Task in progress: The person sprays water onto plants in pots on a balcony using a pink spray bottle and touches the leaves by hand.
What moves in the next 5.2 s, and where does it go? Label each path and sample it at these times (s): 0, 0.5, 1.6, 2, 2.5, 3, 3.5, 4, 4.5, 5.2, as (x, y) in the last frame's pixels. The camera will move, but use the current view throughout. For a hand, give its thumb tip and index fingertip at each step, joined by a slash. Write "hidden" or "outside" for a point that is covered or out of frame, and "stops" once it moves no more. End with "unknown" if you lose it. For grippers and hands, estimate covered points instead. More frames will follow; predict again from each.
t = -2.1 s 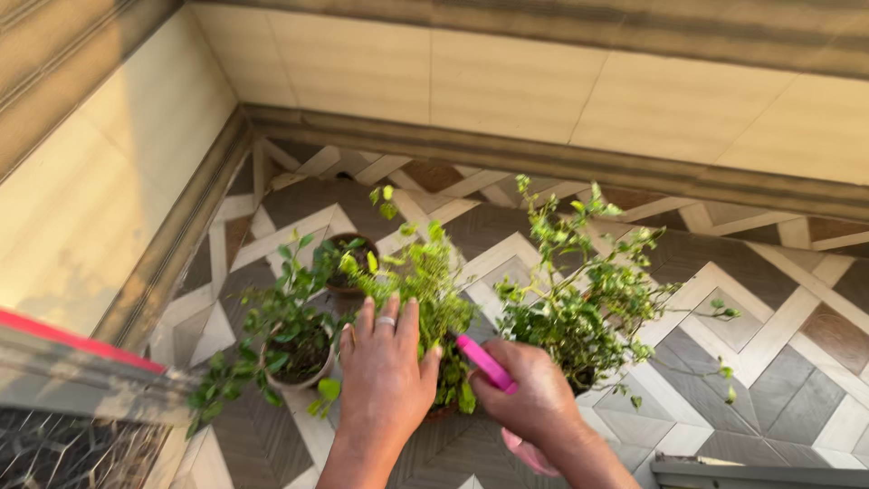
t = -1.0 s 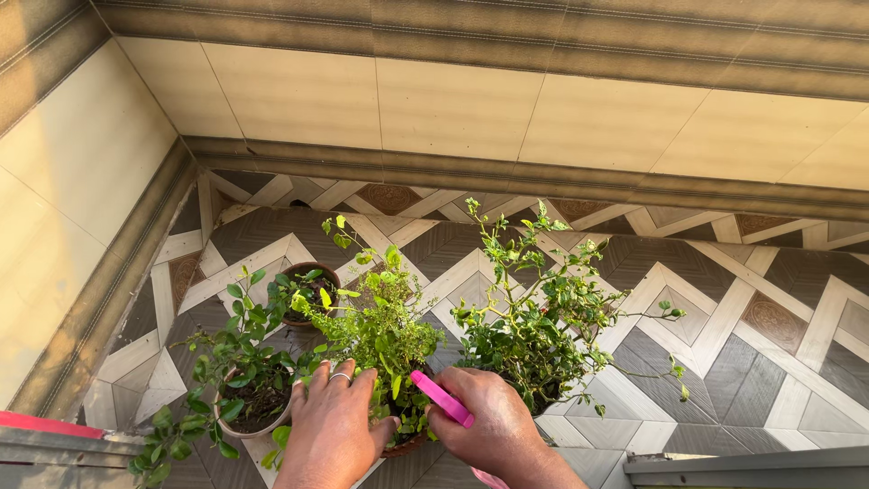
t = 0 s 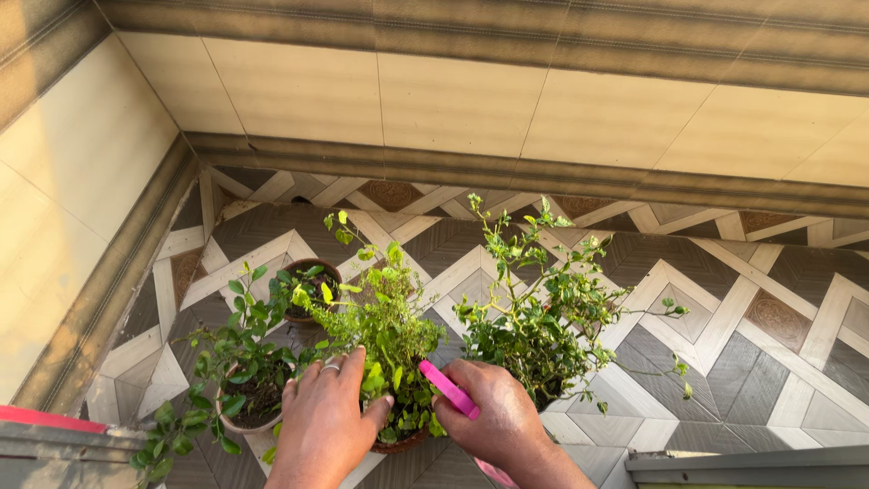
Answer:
pink spray bottle: (463, 403) (467, 403) (474, 398) (475, 397) (484, 390) (483, 390) (484, 392) (483, 391) (480, 395) (479, 397)
left hand: (385, 403)/(353, 344) (380, 417)/(347, 353) (346, 413)/(352, 392) (350, 394)/(340, 372) (414, 424)/(402, 372) (410, 419)/(413, 369) (429, 437)/(419, 374) (414, 423)/(404, 366) (355, 390)/(339, 356) (332, 409)/(337, 374)

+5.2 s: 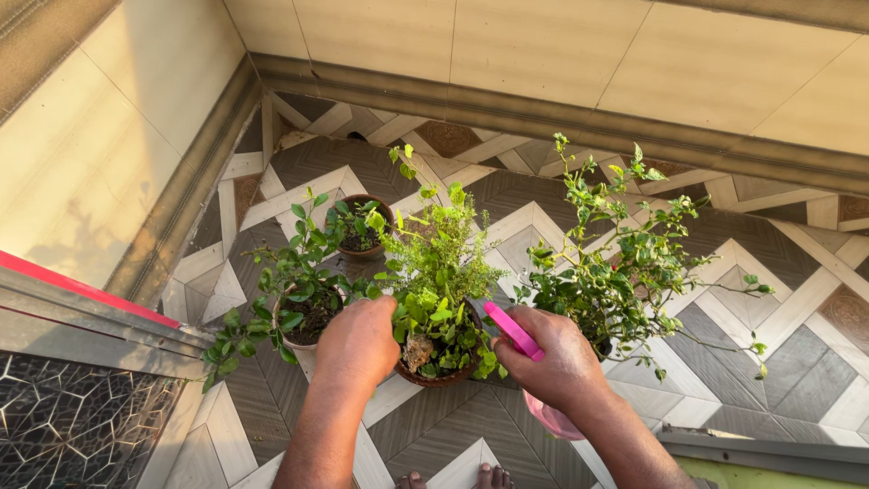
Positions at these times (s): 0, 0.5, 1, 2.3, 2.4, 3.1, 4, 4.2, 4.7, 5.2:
pink spray bottle: (528, 348) (529, 345) (543, 336) (544, 339) (544, 338) (559, 335) (541, 340) (539, 342) (535, 347) (531, 349)
left hand: (379, 340)/(386, 308) (362, 331)/(368, 301) (355, 327)/(357, 281) (454, 349)/(448, 323) (452, 349)/(448, 322) (481, 358)/(485, 305) (468, 359)/(468, 310) (466, 355)/(468, 308) (463, 325)/(447, 277) (451, 321)/(429, 296)
right hand: (498, 346)/(512, 342) (498, 340)/(517, 341) (515, 334)/(530, 333) (516, 338)/(528, 332) (515, 337)/(530, 334) (528, 332)/(539, 327) (511, 340)/(527, 333) (510, 342)/(526, 335) (506, 347)/(520, 336) (503, 349)/(517, 339)

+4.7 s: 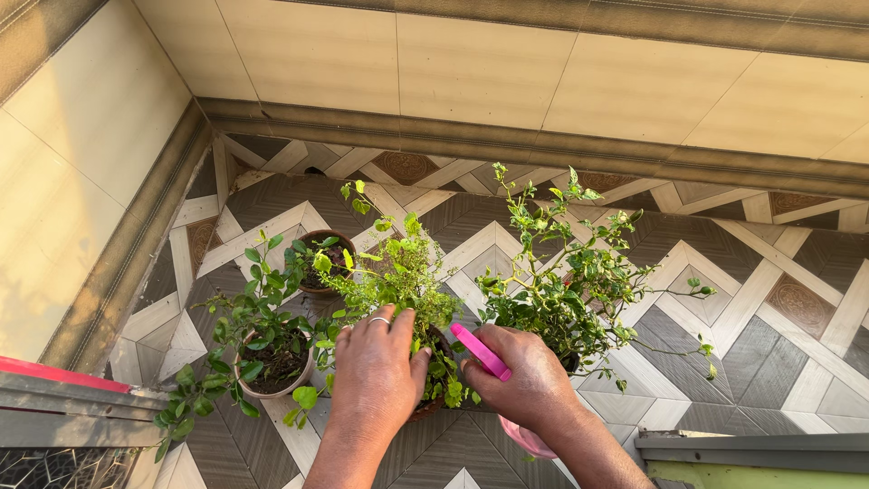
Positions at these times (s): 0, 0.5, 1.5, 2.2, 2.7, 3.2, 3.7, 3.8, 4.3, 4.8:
pink spray bottle: (496, 368) (492, 371) (549, 406) (568, 460) (482, 432) (504, 421) (483, 438) (473, 451) (455, 478) (480, 437)
left hand: (424, 354)/(406, 307) (413, 351)/(389, 328) (424, 374)/(388, 325) (403, 385)/(361, 343) (347, 389)/(313, 356) (359, 403)/(333, 385) (355, 375)/(355, 347) (355, 374)/(357, 349) (360, 372)/(360, 348) (362, 367)/(364, 348)
right hand: (467, 372)/(480, 358) (465, 374)/(478, 362) (503, 397)/(503, 363) (528, 431)/(525, 394) (439, 422)/(442, 405) (462, 412)/(474, 407) (450, 439)/(470, 424) (440, 453)/(456, 436) (418, 479)/(430, 467) (444, 432)/(469, 433)

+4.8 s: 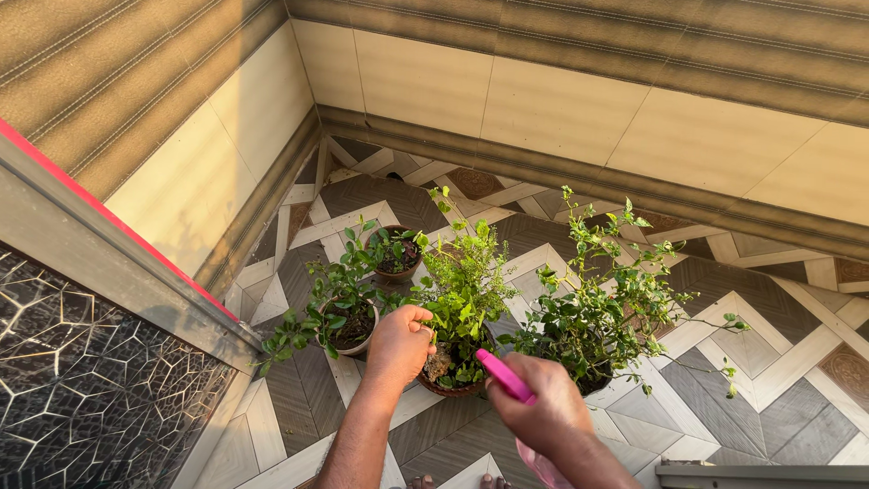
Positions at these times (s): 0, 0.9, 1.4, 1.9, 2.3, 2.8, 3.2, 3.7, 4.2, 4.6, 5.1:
pink spray bottle: (520, 393) (541, 377) (539, 374) (534, 373) (526, 373) stops
left hand: (428, 331)/(431, 317) (429, 325)/(419, 307) (429, 326)/(417, 306) (427, 326)/(416, 306) (429, 329)/(418, 311) (430, 329)/(419, 310) (427, 330)/(417, 311) stops
right hand: (492, 383)/(511, 389) (516, 367)/(528, 369) (514, 361)/(527, 361) (513, 364)/(530, 364) (509, 363)/(521, 362) stops

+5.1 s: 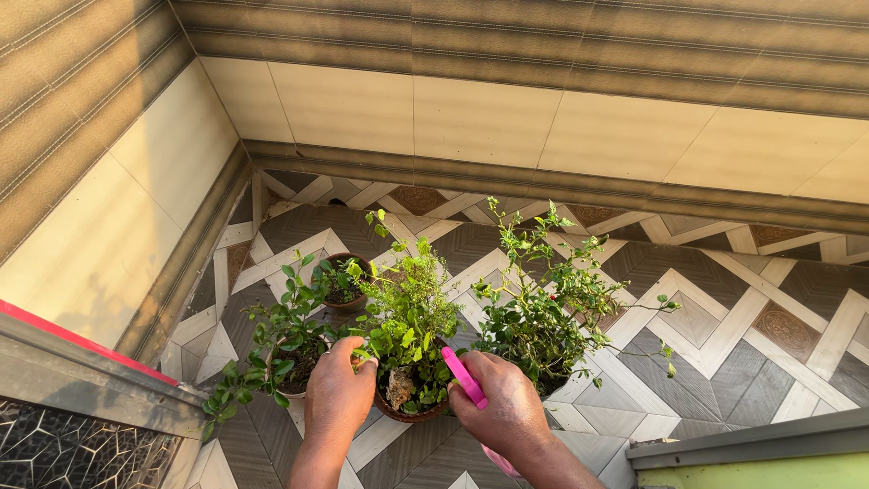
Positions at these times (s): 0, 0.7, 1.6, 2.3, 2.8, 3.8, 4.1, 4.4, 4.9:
left hand: (371, 362)/(357, 342) (369, 358)/(369, 340) (368, 358)/(359, 347) (368, 357)/(344, 330) (369, 360)/(343, 333) (363, 302)/(342, 278) (385, 310)/(366, 278) (392, 315)/(370, 284) (371, 313)/(358, 292)

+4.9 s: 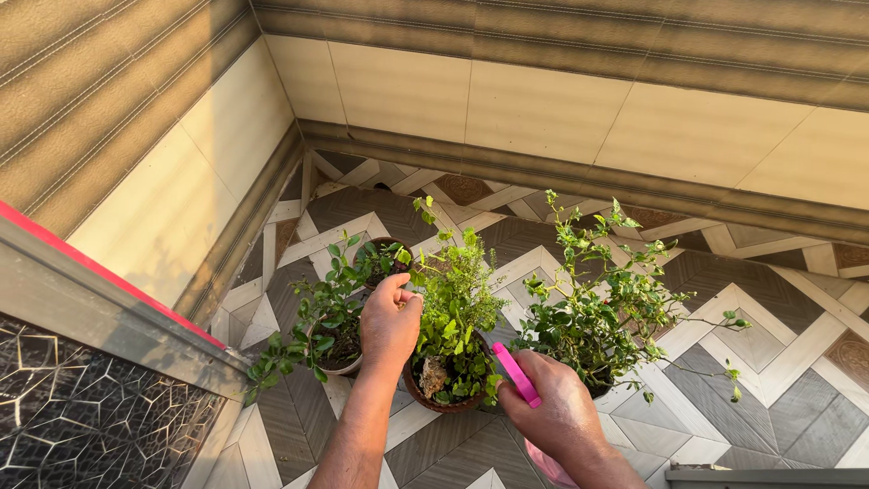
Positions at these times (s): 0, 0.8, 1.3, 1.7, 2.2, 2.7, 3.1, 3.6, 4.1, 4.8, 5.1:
pink spray bottle: (528, 391) (611, 361) (594, 362) (584, 367) (618, 355) (638, 355) (673, 369) (615, 370) (600, 368) (635, 371) (622, 362)
left hand: (418, 297)/(406, 275) (503, 329)/(484, 305) (487, 291)/(516, 282) (481, 286)/(512, 274) (478, 282)/(510, 270) (481, 287)/(509, 279) (482, 286)/(509, 277) (484, 290)/(509, 282) (479, 286)/(505, 281) stops
right hand: (504, 386)/(521, 384) (582, 340)/(591, 342) (563, 346)/(579, 354) (549, 353)/(564, 360) (587, 335)/(601, 348) (612, 334)/(621, 341) (649, 347)/(657, 347) (589, 365)/(593, 357) (574, 359)/(586, 363) (609, 357)/(618, 356) (599, 352)/(607, 352)

